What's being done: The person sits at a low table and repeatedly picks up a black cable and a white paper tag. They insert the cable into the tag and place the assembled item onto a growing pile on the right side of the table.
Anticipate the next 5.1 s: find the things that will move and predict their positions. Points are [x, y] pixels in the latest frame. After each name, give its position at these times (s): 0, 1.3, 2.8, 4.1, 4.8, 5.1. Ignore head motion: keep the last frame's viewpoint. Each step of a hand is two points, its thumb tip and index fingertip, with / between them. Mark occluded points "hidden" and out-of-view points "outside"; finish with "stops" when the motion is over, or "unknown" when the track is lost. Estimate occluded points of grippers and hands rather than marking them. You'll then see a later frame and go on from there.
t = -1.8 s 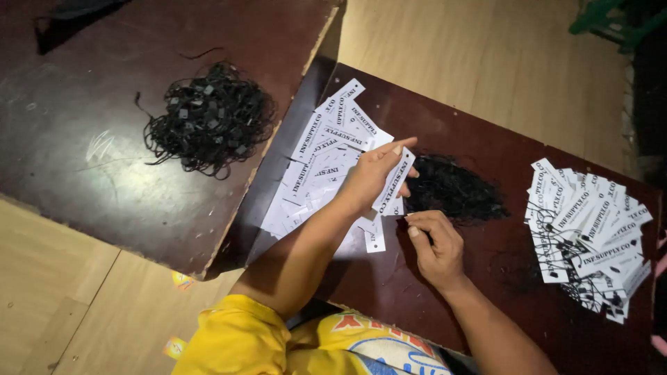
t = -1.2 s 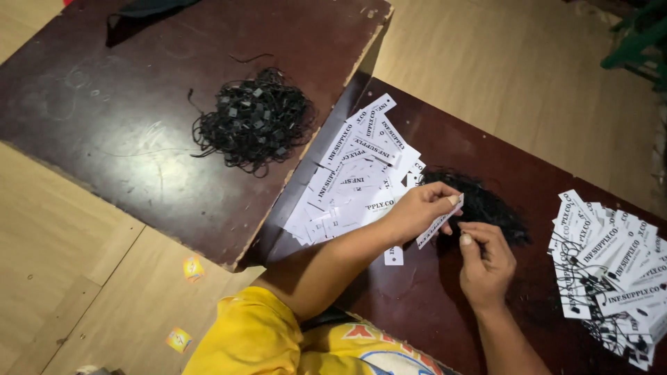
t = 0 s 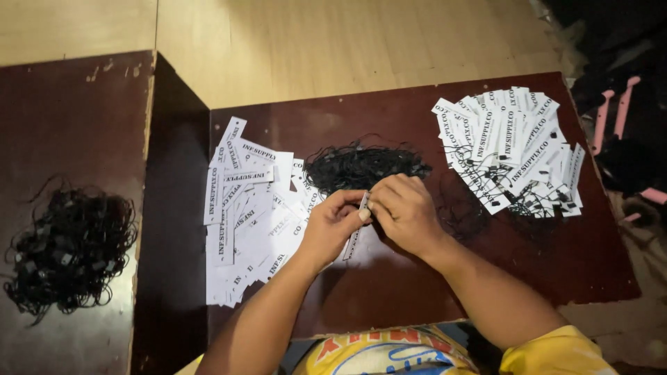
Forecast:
white paper tag: [356, 225] [349, 241] [392, 152] [417, 127] [454, 115] [498, 129]
thin black cable: [372, 211] [363, 215] [360, 196] [402, 174] [430, 167] [479, 181]
left hand: [368, 213]/[365, 193] [359, 206]/[361, 211] [326, 185]/[331, 191] [341, 200]/[335, 199] [382, 239]/[381, 235] [381, 232]/[383, 225]
right hand: [369, 199]/[372, 204] [365, 214]/[367, 211] [381, 186]/[385, 181] [411, 157]/[411, 163] [446, 146]/[444, 151] [494, 159]/[499, 152]

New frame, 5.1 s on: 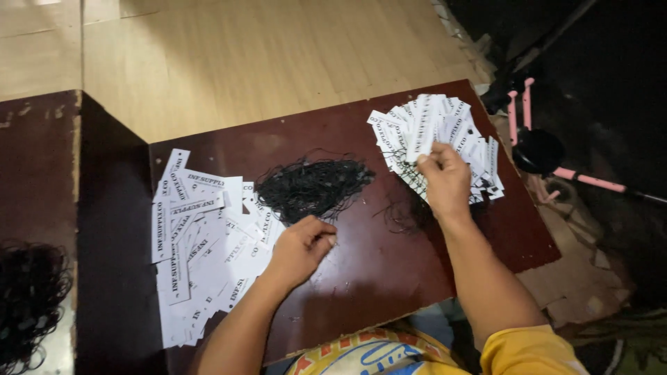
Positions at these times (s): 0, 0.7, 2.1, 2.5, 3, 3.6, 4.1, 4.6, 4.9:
white paper tag: [421, 131] [477, 153] hidden hidden hidden hidden hidden hidden hidden
thin black cable: hidden hidden hidden hidden [342, 218] [347, 204] [338, 227] [340, 224] [347, 220]
left hand: [334, 239]/[335, 232] [320, 228]/[324, 223] [326, 230]/[323, 223] [340, 244]/[331, 232] [342, 235]/[340, 204] [328, 221]/[325, 217] [335, 227]/[329, 237] [328, 222]/[326, 225] [326, 219]/[323, 222]
right hand: [423, 158]/[426, 151] [466, 155]/[471, 150] [361, 194]/[359, 187] [363, 196]/[365, 193] [348, 216]/[347, 219] [371, 192]/[364, 192] [335, 233]/[337, 228] [350, 219]/[350, 229] [365, 206]/[362, 215]

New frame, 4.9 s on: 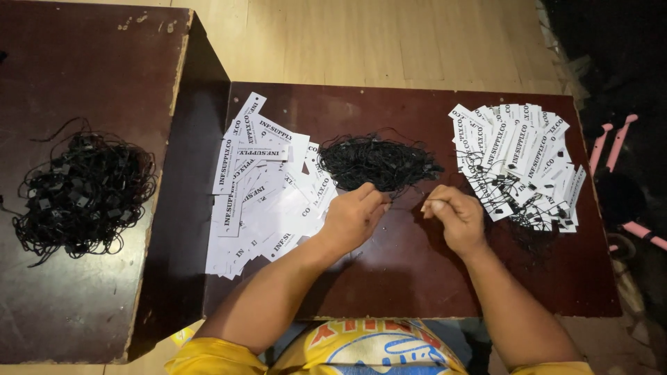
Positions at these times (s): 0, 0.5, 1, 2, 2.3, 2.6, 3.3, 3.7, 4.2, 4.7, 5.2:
white paper tag: [263, 153] [263, 153] [263, 153] [263, 153] [263, 153] [263, 153] hidden hidden hidden [266, 144] [285, 143]
thin black cable: [409, 209] [396, 218] [405, 212] [389, 221] [389, 220] [391, 217] [364, 214] stops
left hand: [388, 202]/[384, 204] [396, 213]/[389, 218] [389, 202]/[380, 209] [387, 218]/[396, 196] [389, 218]/[396, 198] [340, 167]/[339, 162] [263, 176]/[262, 141] [280, 161]/[261, 147] [270, 153]/[260, 152] [264, 160]/[252, 129] [288, 147]/[281, 144]
right hand: [432, 200]/[424, 209] [400, 221]/[398, 204] [417, 206]/[415, 216] [390, 223]/[389, 223] [391, 221]/[391, 222] [396, 215]/[395, 217] [369, 211]/[370, 213] stops

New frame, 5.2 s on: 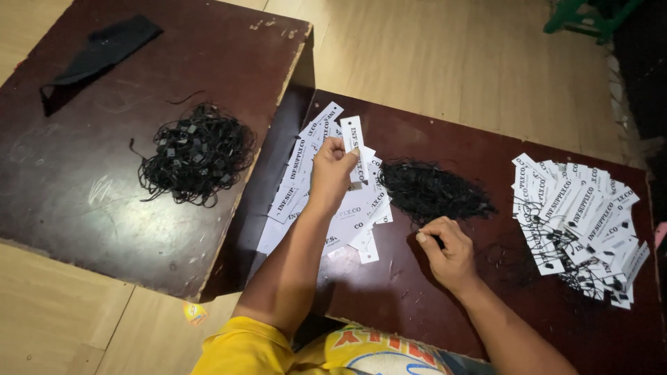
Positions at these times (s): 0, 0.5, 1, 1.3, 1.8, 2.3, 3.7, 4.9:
white paper tag: [355, 151] [378, 184] [396, 204] [414, 224] [420, 233] [420, 237] [414, 246] [442, 210]
thin black cable: [417, 234] [418, 231] [424, 227] [435, 220] [441, 221] [439, 224] [428, 226] [422, 218]
left hand: [357, 154]/[352, 151] [384, 180]/[381, 173] [401, 187]/[412, 181] [422, 206]/[435, 200] [432, 217]/[442, 209] [437, 229]/[441, 214] [424, 218]/[424, 223] [403, 186]/[401, 191]
right hand: [421, 232]/[420, 236] [421, 231]/[422, 234] [431, 226]/[428, 229] [440, 220]/[440, 223] [445, 216]/[445, 221] [444, 217]/[444, 224] [435, 227]/[433, 228] [442, 221]/[449, 228]

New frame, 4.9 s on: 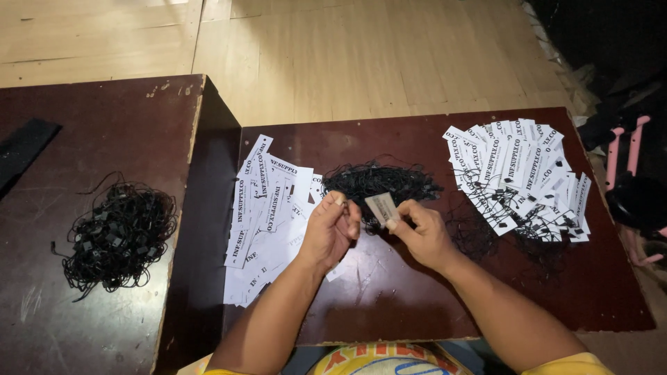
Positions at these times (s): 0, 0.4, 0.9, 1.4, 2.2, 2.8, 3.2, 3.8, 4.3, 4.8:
white paper tag: [384, 210] [382, 203] [385, 194] [390, 190] [417, 168] [416, 167] [446, 182] [577, 193] [560, 208] hidden
thin black cable: [369, 223] [386, 226] [383, 222] [378, 223] [397, 213] [413, 210] [448, 224] [549, 232] hidden hidden
left hand: [343, 199]/[342, 204] [385, 225]/[382, 215] [361, 210]/[359, 218] [356, 209]/[350, 217] [374, 224]/[370, 230] [382, 230]/[383, 219] [383, 226]/[384, 215] [385, 241]/[390, 235] [387, 243]/[392, 236] [396, 248]/[402, 235]
right hand: [388, 220]/[396, 225] [392, 215]/[395, 219] [395, 210]/[396, 215] [399, 207]/[399, 211] [419, 191]/[417, 194] [425, 191]/[422, 189] [456, 206]/[452, 205] [574, 218]/[588, 210] [569, 229]/[579, 223] [511, 220]/[513, 212]

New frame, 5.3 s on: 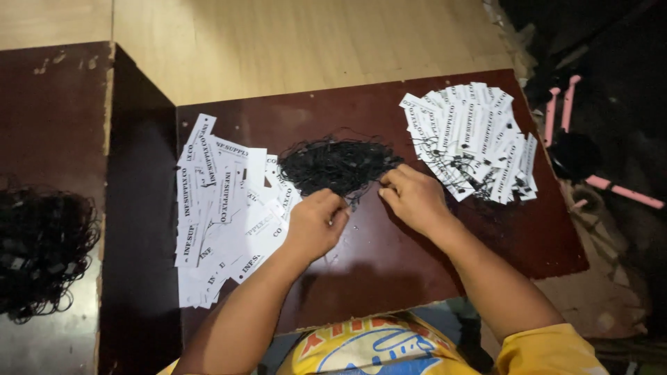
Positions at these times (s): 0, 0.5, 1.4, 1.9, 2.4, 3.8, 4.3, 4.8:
thin black cable: hidden [348, 207] [358, 202] [358, 203] [357, 204] [377, 178] [386, 172] [371, 204]
left hand: [349, 210]/[346, 211] [339, 210]/[339, 205] [353, 214]/[348, 208] [355, 215]/[350, 206] [355, 211]/[351, 203] [330, 183]/[329, 181] [300, 170]/[298, 168] [362, 216]/[362, 206]
right hand: [383, 190]/[383, 183] [353, 210]/[361, 214] [365, 203]/[369, 202] [364, 206]/[369, 204] [362, 202]/[368, 202] [396, 178]/[392, 175] [400, 175]/[395, 171] [379, 192]/[382, 196]

